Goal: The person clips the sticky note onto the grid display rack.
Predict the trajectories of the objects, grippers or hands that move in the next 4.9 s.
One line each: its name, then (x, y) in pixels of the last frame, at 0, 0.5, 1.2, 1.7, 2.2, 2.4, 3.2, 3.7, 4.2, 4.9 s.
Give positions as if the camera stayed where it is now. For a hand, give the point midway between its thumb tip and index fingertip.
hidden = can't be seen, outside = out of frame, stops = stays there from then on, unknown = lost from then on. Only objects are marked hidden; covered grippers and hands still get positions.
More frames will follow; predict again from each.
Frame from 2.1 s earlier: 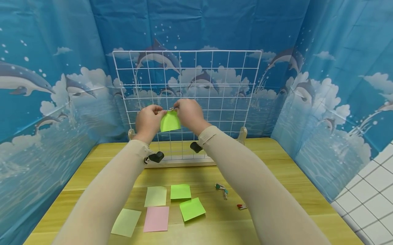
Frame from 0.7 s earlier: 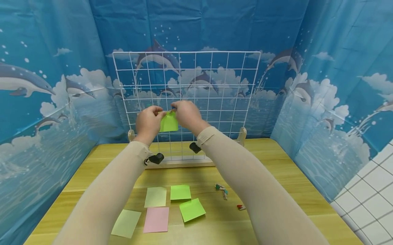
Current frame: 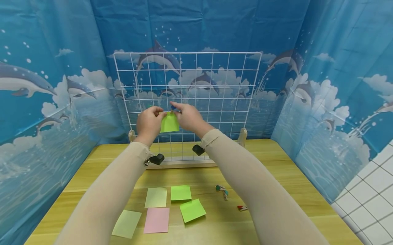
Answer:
left hand: (171, 111) (170, 111) (171, 112) (170, 113) (167, 114) (165, 115) (149, 129) (149, 137) (150, 145) (153, 153)
right hand: (177, 106) (178, 107) (178, 107) (179, 108) (182, 110) (187, 115) (214, 136) (225, 142) (234, 149) (242, 160)

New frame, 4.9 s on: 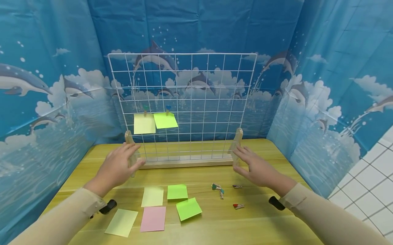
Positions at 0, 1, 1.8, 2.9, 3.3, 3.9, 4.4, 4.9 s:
left hand: (150, 152) (155, 165) (159, 177) (157, 191) (157, 192) (158, 193) (157, 192) (155, 189)
right hand: (238, 159) (245, 170) (246, 179) (247, 188) (246, 190) (245, 190) (245, 191) (246, 193)

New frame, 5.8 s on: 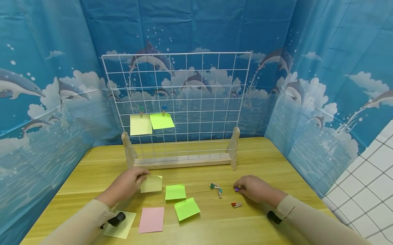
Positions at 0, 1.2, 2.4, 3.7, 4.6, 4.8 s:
pale yellow sticky note: (152, 184) (176, 145) (182, 126) (181, 122) stops
purple heart clothespin: (237, 189) (238, 190) (239, 187) (237, 183) (227, 174) (225, 172)
left hand: (154, 176) (175, 137) (181, 112) stops
right hand: (242, 190) (243, 192) (244, 190) (240, 185) (232, 175) (231, 171)

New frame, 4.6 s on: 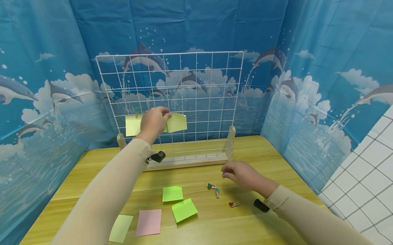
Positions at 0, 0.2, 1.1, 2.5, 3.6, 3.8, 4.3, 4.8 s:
purple heart clothespin: (223, 174) (222, 172) (197, 133) (178, 111) stops
right hand: (228, 175) (227, 171) (205, 132) (185, 109) stops

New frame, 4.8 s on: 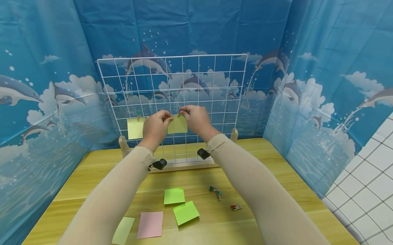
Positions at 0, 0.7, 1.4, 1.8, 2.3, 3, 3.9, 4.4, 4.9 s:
left hand: (179, 118) (179, 118) (179, 118) (178, 118) (178, 118) (179, 117) (177, 116) (176, 122) (171, 127)
right hand: (185, 110) (184, 110) (185, 110) (184, 110) (184, 112) (187, 109) (189, 110) (192, 114) (199, 121)

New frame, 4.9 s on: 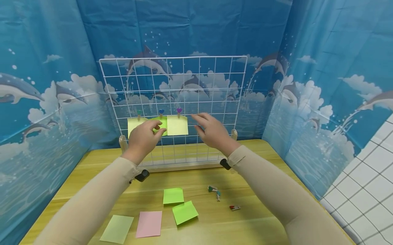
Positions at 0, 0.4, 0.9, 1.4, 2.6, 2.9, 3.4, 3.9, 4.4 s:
left hand: (171, 127) (165, 132) (157, 139) (149, 143) (139, 156) (138, 162) (135, 173) (132, 182) (130, 193)
right hand: (198, 121) (204, 126) (212, 131) (222, 137) (238, 151) (242, 156) (245, 165) (246, 171) (245, 179)

